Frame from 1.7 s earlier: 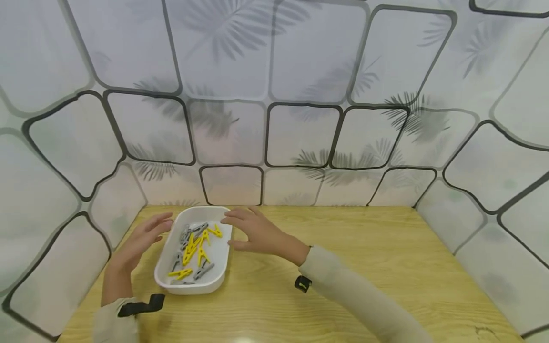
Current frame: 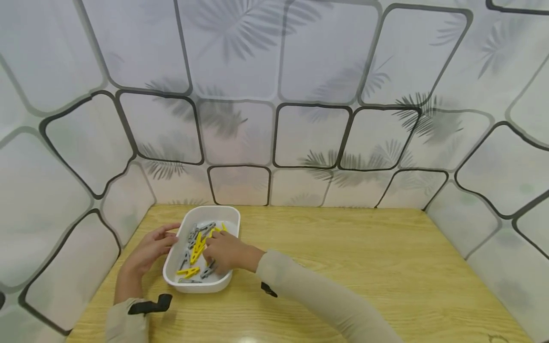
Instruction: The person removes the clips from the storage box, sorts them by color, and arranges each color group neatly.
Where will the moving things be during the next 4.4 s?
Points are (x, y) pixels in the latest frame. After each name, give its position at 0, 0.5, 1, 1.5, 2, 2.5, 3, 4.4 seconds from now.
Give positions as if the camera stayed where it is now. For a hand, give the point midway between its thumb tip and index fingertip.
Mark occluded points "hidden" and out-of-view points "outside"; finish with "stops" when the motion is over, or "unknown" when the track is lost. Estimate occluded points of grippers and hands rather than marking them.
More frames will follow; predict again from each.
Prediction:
gray clothes clip: (208, 271) (203, 267) (209, 243) (244, 219) (279, 220) (291, 222) (292, 225) (288, 227)
right hand: (215, 267) (210, 263) (217, 242) (250, 221) (281, 224) (292, 226) (292, 230) (276, 223)

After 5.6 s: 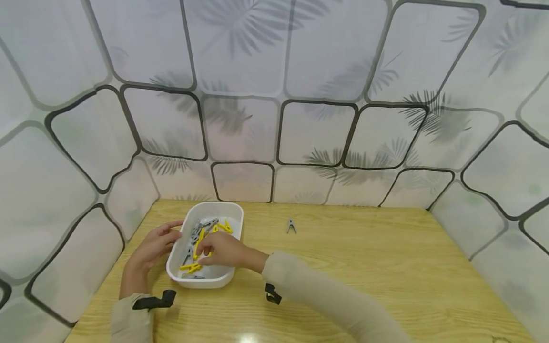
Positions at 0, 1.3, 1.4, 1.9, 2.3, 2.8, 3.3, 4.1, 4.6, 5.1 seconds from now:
gray clothes clip: (194, 276) (194, 275) (194, 274) (193, 273) (193, 272) (192, 265) (204, 244) (241, 228) (246, 226) (264, 221)
right hand: (199, 259) (203, 271) (202, 272) (203, 273) (205, 270) (205, 262) (214, 247) (246, 232) (254, 231) (274, 221)

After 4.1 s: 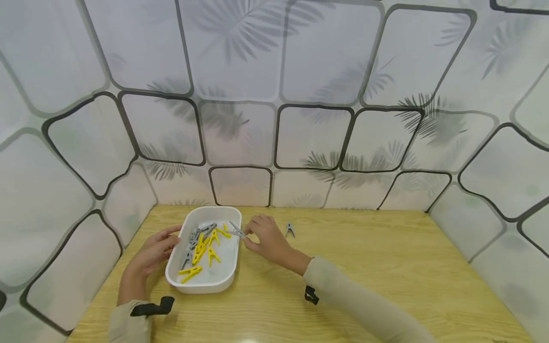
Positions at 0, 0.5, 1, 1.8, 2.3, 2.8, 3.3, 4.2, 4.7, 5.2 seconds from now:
gray clothes clip: (238, 232) (244, 230) (262, 224) (317, 269) stops
right hand: (244, 236) (252, 235) (271, 225) (304, 223) (304, 225) (305, 226) (307, 240) (315, 263) (317, 268) (318, 269)

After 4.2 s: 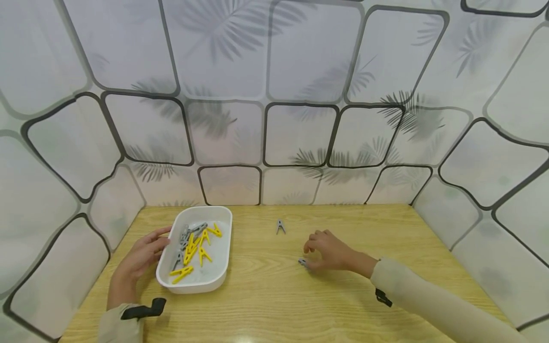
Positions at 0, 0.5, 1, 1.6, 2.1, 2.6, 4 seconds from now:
gray clothes clip: (305, 263) (306, 263) (306, 262) (301, 249) (297, 222) (293, 224) (292, 224)
right hand: (306, 258) (308, 263) (308, 264) (303, 249) (296, 225) (292, 225) (292, 223)

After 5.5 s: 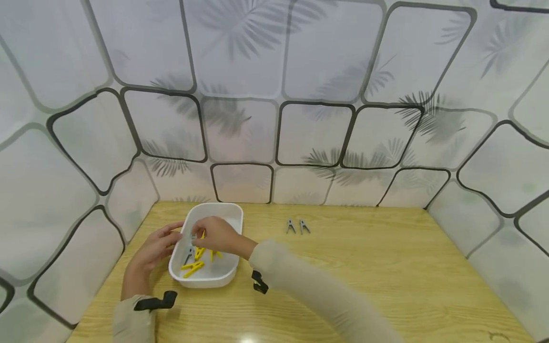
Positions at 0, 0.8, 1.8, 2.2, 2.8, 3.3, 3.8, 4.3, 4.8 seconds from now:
gray clothes clip: (189, 254) (190, 257) (194, 251) (193, 251) (196, 253) (197, 251) (203, 237) (230, 220) (290, 216)
right hand: (194, 238) (190, 258) (201, 253) (194, 255) (204, 251) (204, 247) (209, 237) (239, 222) (294, 219)

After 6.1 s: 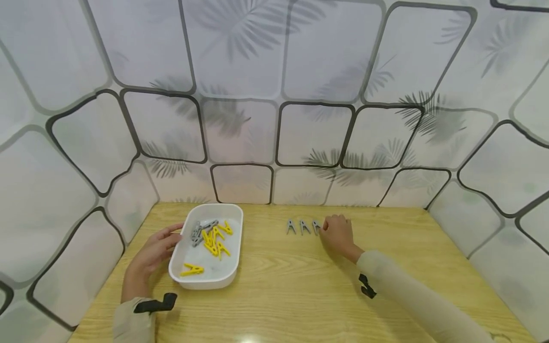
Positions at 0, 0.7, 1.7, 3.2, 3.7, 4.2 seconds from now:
right hand: (323, 231) (320, 230) (304, 219) (214, 206) (199, 212) (202, 227)

